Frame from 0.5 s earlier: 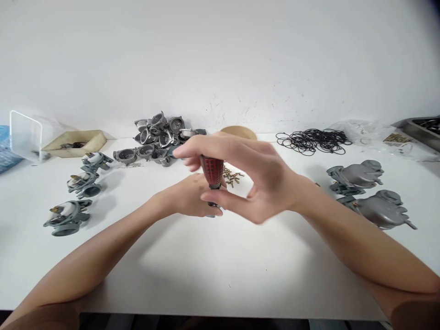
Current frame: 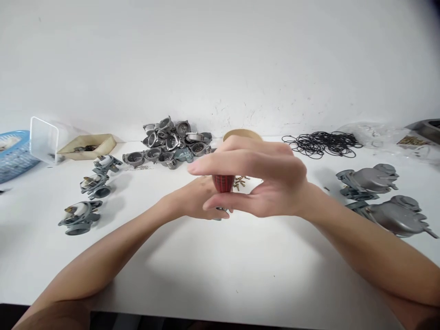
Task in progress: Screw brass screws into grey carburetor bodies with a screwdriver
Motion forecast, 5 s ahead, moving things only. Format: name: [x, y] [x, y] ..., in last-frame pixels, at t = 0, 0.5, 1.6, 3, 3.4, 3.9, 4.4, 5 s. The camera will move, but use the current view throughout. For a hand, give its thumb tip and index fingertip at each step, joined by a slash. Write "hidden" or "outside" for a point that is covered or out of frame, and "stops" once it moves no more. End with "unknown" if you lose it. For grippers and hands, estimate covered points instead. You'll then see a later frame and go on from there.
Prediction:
red-handled screwdriver: [223, 183] [218, 174] [227, 178] [218, 170] [221, 170] [230, 170] [224, 169] [248, 173]
grey carburetor with fitted bowl cover: [221, 206] [221, 204] [221, 203] [221, 203] [220, 203] [220, 204] [220, 203] [219, 196]
right hand: [208, 201]/[194, 177] [222, 189]/[190, 163] [232, 187]/[195, 168] [226, 183]/[190, 155] [225, 180]/[194, 158] [214, 191]/[204, 156] [223, 186]/[195, 154] [241, 184]/[253, 154]

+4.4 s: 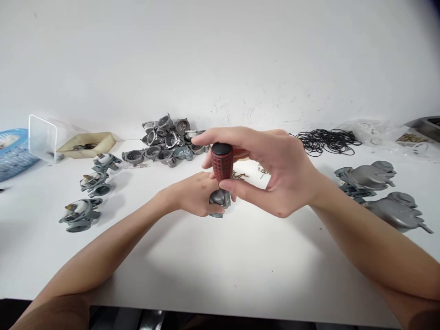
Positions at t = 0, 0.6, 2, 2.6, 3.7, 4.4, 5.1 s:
red-handled screwdriver: [222, 165] [246, 169] [260, 195] [258, 199] [259, 200] [260, 199] [257, 200]
grey carburetor with fitted bowl cover: [219, 200] [218, 193] [209, 211] stops
left hand: [222, 210]/[233, 198] [220, 199]/[221, 178] [215, 212]/[213, 203] stops
right hand: [222, 182]/[194, 150] [239, 180]/[251, 150] [270, 197]/[273, 190] [270, 190]/[268, 197] [270, 191]/[268, 191] [268, 198]/[269, 191] [265, 194]/[264, 199]

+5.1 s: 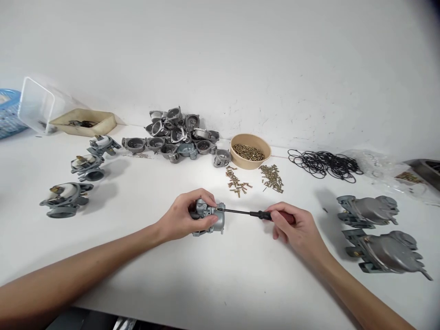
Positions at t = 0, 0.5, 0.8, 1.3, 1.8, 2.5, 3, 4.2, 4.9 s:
red-handled screwdriver: [260, 214] [264, 221] [264, 217] [263, 217] [261, 216] [262, 216] [260, 224] [254, 193] [250, 193]
grey carburetor with fitted bowl cover: [209, 217] [209, 217] [209, 216] [209, 218] [209, 217] [208, 216] [211, 216] [204, 201] [241, 228]
left hand: [217, 219]/[212, 210] [216, 218]/[213, 209] [216, 217]/[213, 209] [217, 223]/[216, 213] [216, 220]/[214, 210] [215, 219]/[213, 208] [215, 226]/[213, 224] [208, 211]/[207, 211] [231, 277]/[232, 227]
right hand: [271, 210]/[267, 214] [271, 224]/[272, 219] [272, 222]/[272, 218] [281, 206]/[276, 214] [270, 219]/[272, 210] [274, 219]/[271, 209] [277, 205]/[271, 220] [267, 203]/[265, 202] [239, 256]/[235, 210]

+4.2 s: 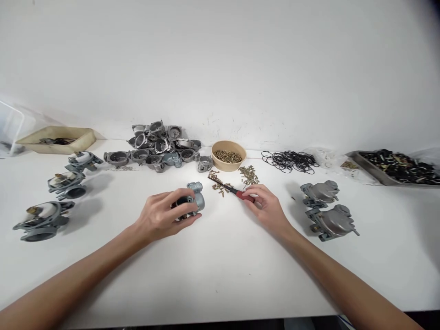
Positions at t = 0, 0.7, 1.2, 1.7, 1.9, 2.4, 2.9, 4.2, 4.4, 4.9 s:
grey carburetor with fitted bowl cover: [190, 202] [221, 220] [298, 167] [301, 174] [302, 175] [305, 174] [310, 172] stops
grey carburetor body with white float: [67, 185] [67, 185] [67, 185] [67, 185] [67, 185] [67, 185] [67, 185] [70, 185] [72, 184] [115, 185]
left hand: [194, 210]/[193, 209] [216, 258]/[213, 215] [202, 224]/[210, 219] [200, 223]/[207, 218] [198, 223]/[207, 219] [138, 178]/[142, 166] [80, 194]/[48, 179] [87, 183]/[59, 178] [89, 183]/[60, 178] [129, 188]/[111, 178]
right hand: [245, 197]/[244, 197] [221, 239]/[216, 203] [288, 158]/[298, 161] [289, 163]/[300, 167] [289, 167]/[302, 172] [271, 165]/[276, 156] [246, 210]/[241, 194] [257, 206]/[248, 194] stops

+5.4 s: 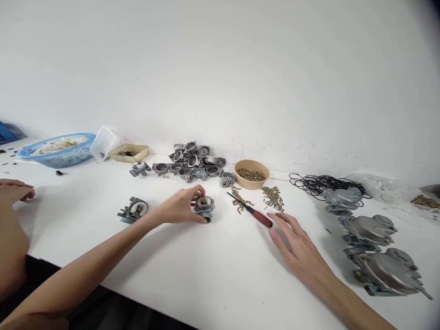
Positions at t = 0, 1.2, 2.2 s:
grey carburetor body with white float: [203, 208] [219, 220] [219, 220]
grey metal float bowl cover: [186, 173] [200, 170] [220, 207]
left hand: [206, 220]/[203, 199] [208, 178]/[202, 167] [222, 212]/[216, 202]
right hand: [274, 230]/[267, 215] [242, 224]/[239, 205] [226, 217]/[216, 196]

